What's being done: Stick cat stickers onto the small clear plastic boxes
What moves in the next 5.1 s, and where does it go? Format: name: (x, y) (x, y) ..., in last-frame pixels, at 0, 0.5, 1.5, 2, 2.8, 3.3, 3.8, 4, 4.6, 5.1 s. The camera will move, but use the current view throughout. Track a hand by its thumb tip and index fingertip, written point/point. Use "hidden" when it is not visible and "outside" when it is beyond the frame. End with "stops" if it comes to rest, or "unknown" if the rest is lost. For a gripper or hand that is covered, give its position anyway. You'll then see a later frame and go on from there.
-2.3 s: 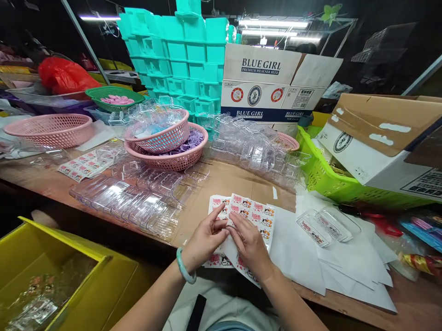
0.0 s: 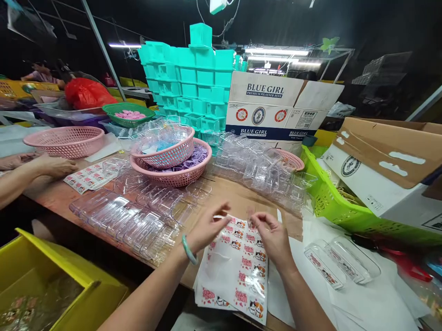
small clear plastic box: hidden (203, 194) (234, 251) (231, 252) (236, 253) (234, 252) (233, 250) (240, 255) (424, 292) (397, 296)
cat sticker: (251, 219) (247, 228) (236, 252) (236, 251) (238, 252) (236, 252) (235, 250) (241, 255) (421, 292) (392, 296)
left hand: (232, 217)/(233, 207) (204, 220)/(207, 216) (227, 251)/(229, 231) (226, 253)/(229, 234) (226, 253)/(231, 235) (225, 252)/(230, 235) (231, 258)/(232, 236) (231, 255)/(231, 235) (232, 248)/(225, 229) (222, 238)/(224, 233)
right hand: (253, 215)/(251, 221) (215, 186)/(212, 170) (241, 256)/(246, 264) (239, 258)/(249, 261) (231, 252)/(238, 260) (229, 249)/(235, 257) (231, 252)/(233, 256) (250, 246)/(266, 225) (391, 287)/outside (231, 297)/(240, 255)

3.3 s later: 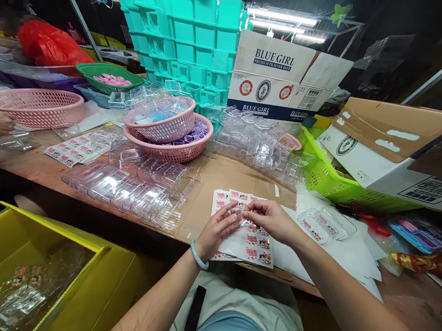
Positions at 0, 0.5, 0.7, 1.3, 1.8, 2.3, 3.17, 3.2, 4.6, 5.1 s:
small clear plastic box: (242, 216) (240, 215) (246, 219) (389, 240) (368, 245) stops
small clear plastic box: hidden hidden hidden hidden hidden hidden hidden hidden (314, 158) (270, 201)
cat sticker: (243, 216) (241, 215) (247, 219) (388, 240) (364, 246) stops
cat sticker: hidden hidden hidden hidden hidden hidden (250, 201) (252, 199) (333, 154) (285, 204)
left hand: (236, 215)/(238, 202) (242, 220)/(239, 204) (242, 218)/(238, 203) (240, 213)/(231, 198) (229, 206)/(230, 202) (223, 224)/(214, 209) (244, 225)/(245, 215) (244, 224)/(244, 213) (268, 201)/(270, 200) (250, 201)/(254, 192)
right hand: (241, 212)/(244, 219) (241, 215)/(242, 219) (258, 210)/(272, 194) (369, 238)/(412, 239) (238, 251)/(247, 219) (242, 261)/(231, 247) (252, 216)/(247, 205) (254, 213)/(249, 203) (305, 171)/(330, 153) (263, 226)/(289, 205)

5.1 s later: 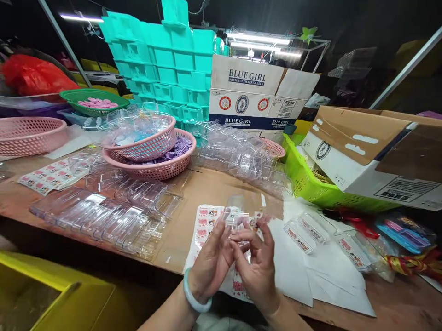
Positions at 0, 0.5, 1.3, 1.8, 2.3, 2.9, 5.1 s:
small clear plastic box: (235, 219) (219, 238) (218, 239) (226, 241) (357, 252) (333, 256) (333, 256)
cat sticker: (250, 222) (225, 235) (221, 239) (227, 243) (353, 255) (323, 258) (323, 258)
left hand: (221, 218)/(231, 207) (213, 236)/(217, 228) (210, 238)/(217, 227) (219, 241)/(219, 226) (222, 238)/(212, 220) (226, 235)/(225, 221) (231, 189)/(234, 188)
right hand: (237, 244)/(260, 220) (231, 235)/(233, 242) (221, 240)/(229, 249) (235, 235)/(252, 212) (334, 255)/(377, 248) (236, 239)/(234, 218) unknown

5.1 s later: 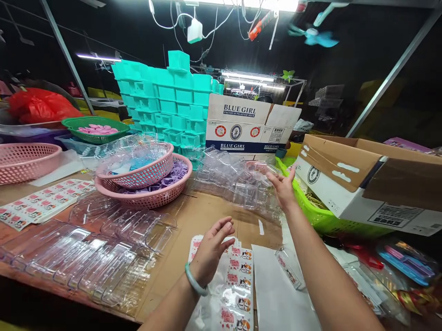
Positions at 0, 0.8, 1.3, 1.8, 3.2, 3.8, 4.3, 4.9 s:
cat sticker sheet: (228, 290) (228, 290) (228, 290) (228, 290) (228, 290) (221, 290) (216, 315) (219, 313)
small clear plastic box: hidden (197, 233) (201, 265) (224, 273) (240, 282) (331, 249) (312, 257) (312, 257)
cat sticker: hidden (216, 212) (233, 203) (229, 275) (240, 292) (331, 254) (307, 261) (307, 261)
left hand: (228, 222)/(231, 219) (183, 226)/(188, 223) (195, 267)/(198, 254) (209, 270)/(215, 258) (234, 301)/(230, 263) (210, 259)/(206, 257) (212, 279)/(218, 268) (215, 278)/(227, 268)

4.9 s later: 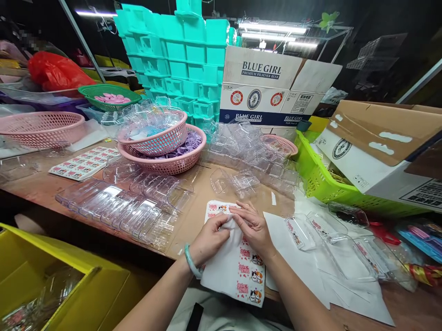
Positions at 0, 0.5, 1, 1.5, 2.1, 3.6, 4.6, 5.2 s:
cat sticker sheet: (233, 257) (233, 256) (237, 249) (234, 253) (234, 253) (234, 253) (234, 253) (239, 247)
small clear plastic box: (220, 183) (220, 183) (220, 183) (220, 183) (205, 212) (234, 238) hidden (364, 230)
cat sticker: (220, 209) (221, 209) (258, 206) (230, 203) (201, 204) (236, 238) hidden (367, 236)
left hand: (230, 232)/(241, 226) (231, 233)/(242, 218) (232, 218)/(230, 207) (217, 210)/(219, 205) (192, 199)/(206, 199) (229, 236)/(237, 226) (234, 221)/(228, 209) (234, 221)/(233, 210)
right hand: (234, 217)/(229, 211) (232, 216)/(228, 211) (254, 207)/(251, 199) (233, 198)/(231, 200) (216, 210)/(199, 206) (241, 235)/(247, 244) unknown

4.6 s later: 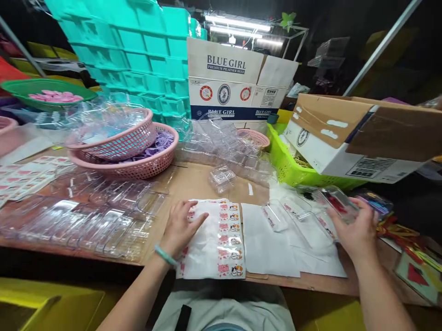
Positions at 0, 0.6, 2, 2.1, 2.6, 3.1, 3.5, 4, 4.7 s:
cat sticker sheet: (214, 239) (213, 240) (200, 226) (200, 226) (207, 233) (195, 200) stops
small clear plastic box: (222, 177) (222, 177) (222, 177) (222, 177) (222, 177) (218, 181) (222, 189) (231, 231) (218, 218)
cat sticker: hidden (222, 199) (230, 198) (236, 193) (240, 168) (246, 169) (252, 171) (228, 195) (230, 218)
left hand: (209, 216)/(204, 206) (206, 216)/(207, 205) (206, 212)/(212, 203) (208, 214)/(211, 202) (202, 205)/(205, 205) (210, 182)/(197, 178) (208, 183)/(212, 180) (207, 205)/(230, 208) (206, 224)/(208, 211)

